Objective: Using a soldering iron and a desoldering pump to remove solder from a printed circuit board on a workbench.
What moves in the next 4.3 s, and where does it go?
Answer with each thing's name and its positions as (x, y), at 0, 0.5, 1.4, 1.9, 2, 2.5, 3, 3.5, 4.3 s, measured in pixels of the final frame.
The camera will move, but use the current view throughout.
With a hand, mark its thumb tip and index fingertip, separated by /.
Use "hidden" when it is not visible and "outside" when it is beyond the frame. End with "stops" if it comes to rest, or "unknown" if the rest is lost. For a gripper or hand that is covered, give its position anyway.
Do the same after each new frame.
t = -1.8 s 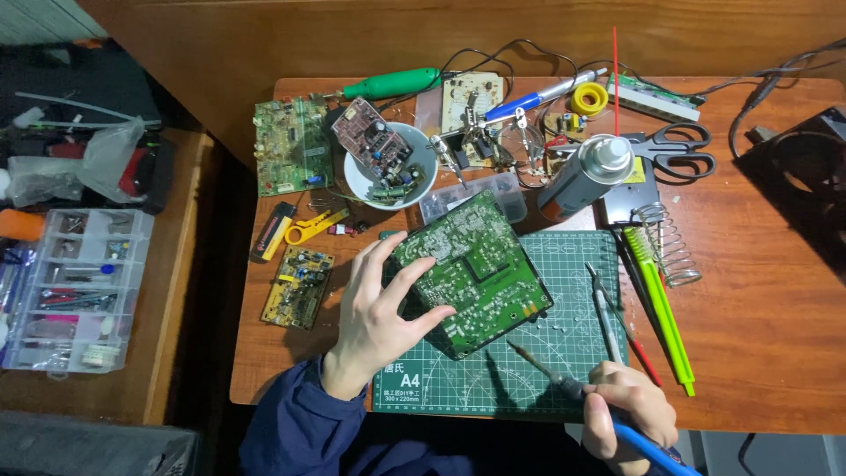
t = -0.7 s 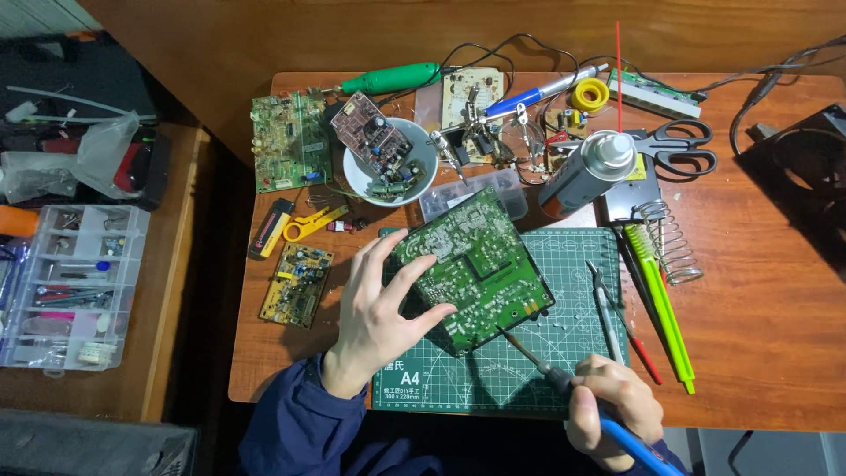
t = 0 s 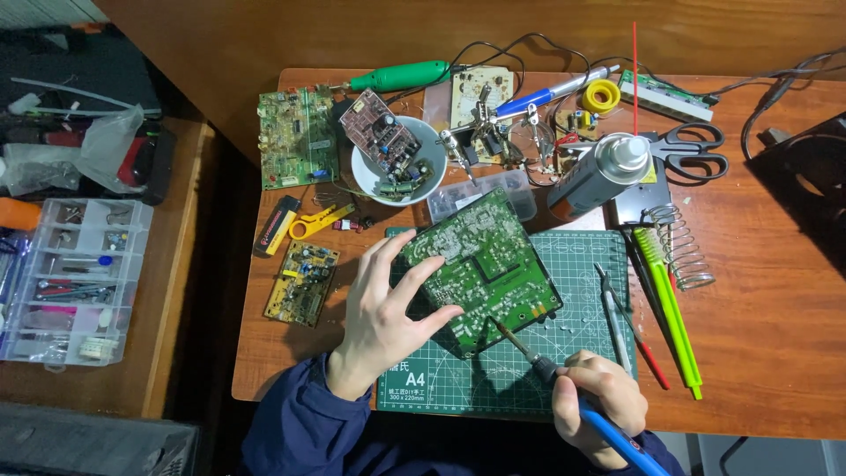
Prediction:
blue-handled soldering iron: (567, 391) (571, 394) (566, 392) (555, 396) stops
right hand: (561, 378)/(561, 380) (567, 381)/(564, 385) (563, 380)/(560, 382) (550, 383)/(551, 389) stops

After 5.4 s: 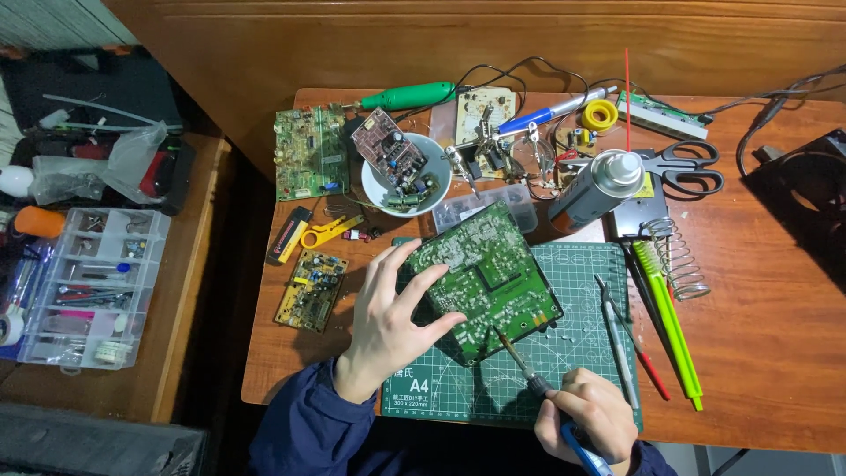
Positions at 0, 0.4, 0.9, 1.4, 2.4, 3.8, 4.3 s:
right hand: (544, 394)/(547, 391) (545, 391)/(546, 390) (561, 389)/(562, 395) stops

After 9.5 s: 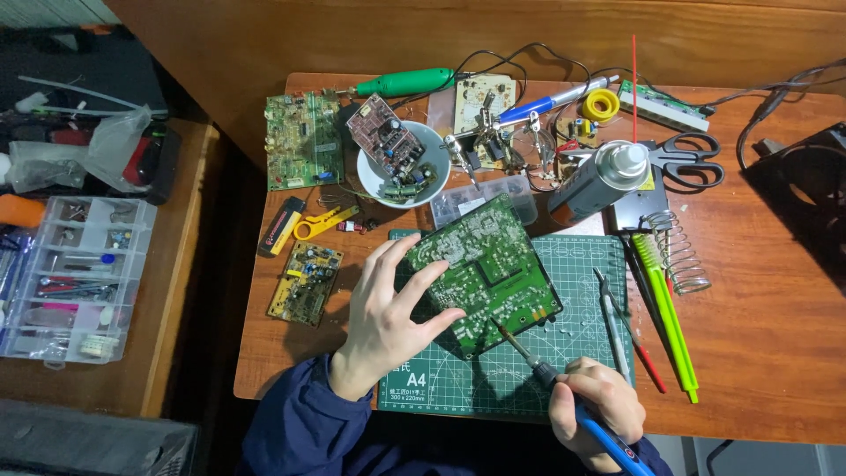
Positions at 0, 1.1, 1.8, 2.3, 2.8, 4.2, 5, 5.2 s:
right hand: (559, 382)/(559, 385) (558, 381)/(557, 387) (557, 383)/(558, 388) (558, 390)/(558, 390) (548, 383)/(552, 386) (549, 386)/(552, 384) (539, 385)/(543, 386) (535, 382)/(541, 385)

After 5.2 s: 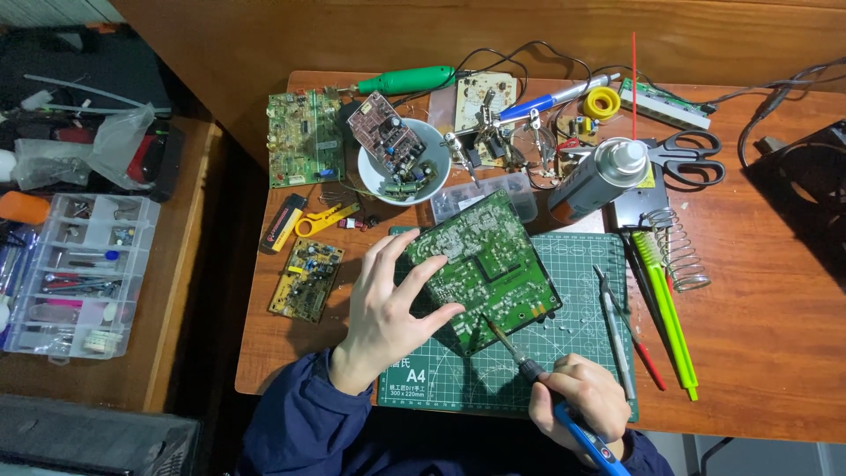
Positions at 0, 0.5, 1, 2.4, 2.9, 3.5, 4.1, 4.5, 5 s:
right hand: (533, 378)/(539, 380) (537, 379)/(541, 379) (540, 382)/(545, 379) (538, 378)/(538, 382) (536, 376)/(539, 385) (544, 369)/(547, 383) (549, 369)/(550, 381) (553, 372)/(555, 386) (544, 370)/(546, 381)

